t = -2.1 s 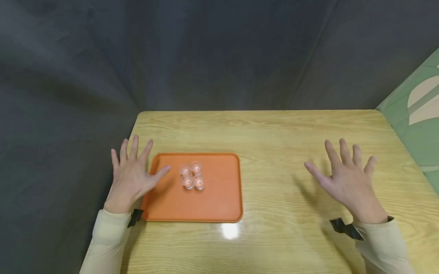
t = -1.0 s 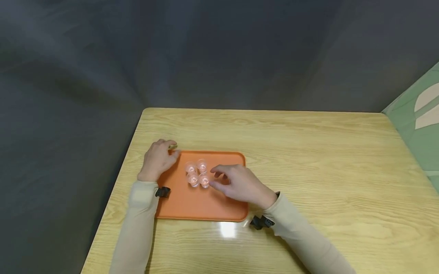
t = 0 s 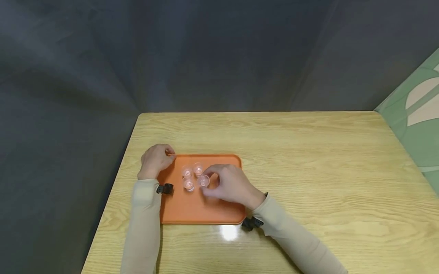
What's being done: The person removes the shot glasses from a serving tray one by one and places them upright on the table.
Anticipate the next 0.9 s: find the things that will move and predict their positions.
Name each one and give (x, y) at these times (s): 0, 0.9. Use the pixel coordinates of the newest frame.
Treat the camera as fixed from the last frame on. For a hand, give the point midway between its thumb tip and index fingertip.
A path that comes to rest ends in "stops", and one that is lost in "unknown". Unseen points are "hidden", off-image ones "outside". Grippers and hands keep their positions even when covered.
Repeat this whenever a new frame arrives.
clear shot glass: (204, 182) (276, 144)
right hand: (209, 183) (283, 143)

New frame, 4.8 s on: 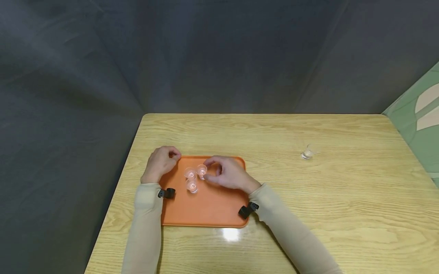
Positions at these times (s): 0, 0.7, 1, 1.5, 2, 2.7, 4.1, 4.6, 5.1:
clear shot glass: (202, 171) (202, 171) (202, 171) (201, 171) (207, 170) (222, 167) (264, 151) (290, 144) (324, 142)
right hand: (208, 172) (205, 172) (205, 172) (205, 173) (210, 171) (225, 166) (269, 148) (297, 141) (332, 138)

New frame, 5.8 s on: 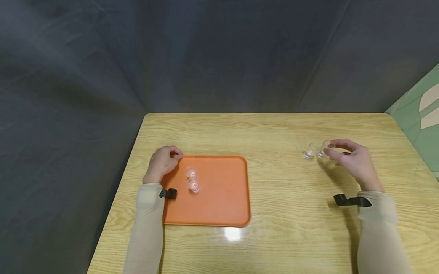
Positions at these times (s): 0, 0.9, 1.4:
right hand: (333, 147) (332, 147) (322, 139)

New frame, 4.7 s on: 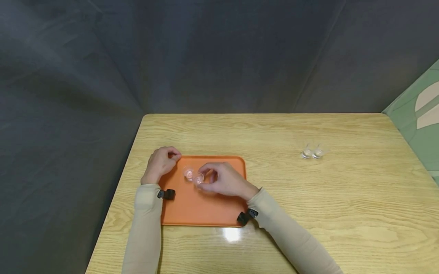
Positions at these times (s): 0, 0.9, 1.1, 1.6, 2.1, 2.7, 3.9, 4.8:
clear shot glass: (199, 180) (222, 168) (230, 165) (253, 159) (279, 156) (310, 157) (315, 159) (316, 159)
right hand: (203, 182) (225, 167) (234, 164) (259, 156) (285, 155) (319, 156) (326, 157) (257, 157)

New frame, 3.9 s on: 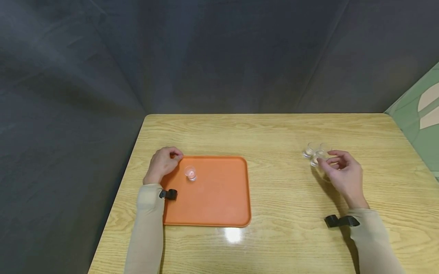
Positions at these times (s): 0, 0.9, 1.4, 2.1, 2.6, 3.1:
right hand: (328, 157) (259, 157) (217, 170) (195, 177) stops

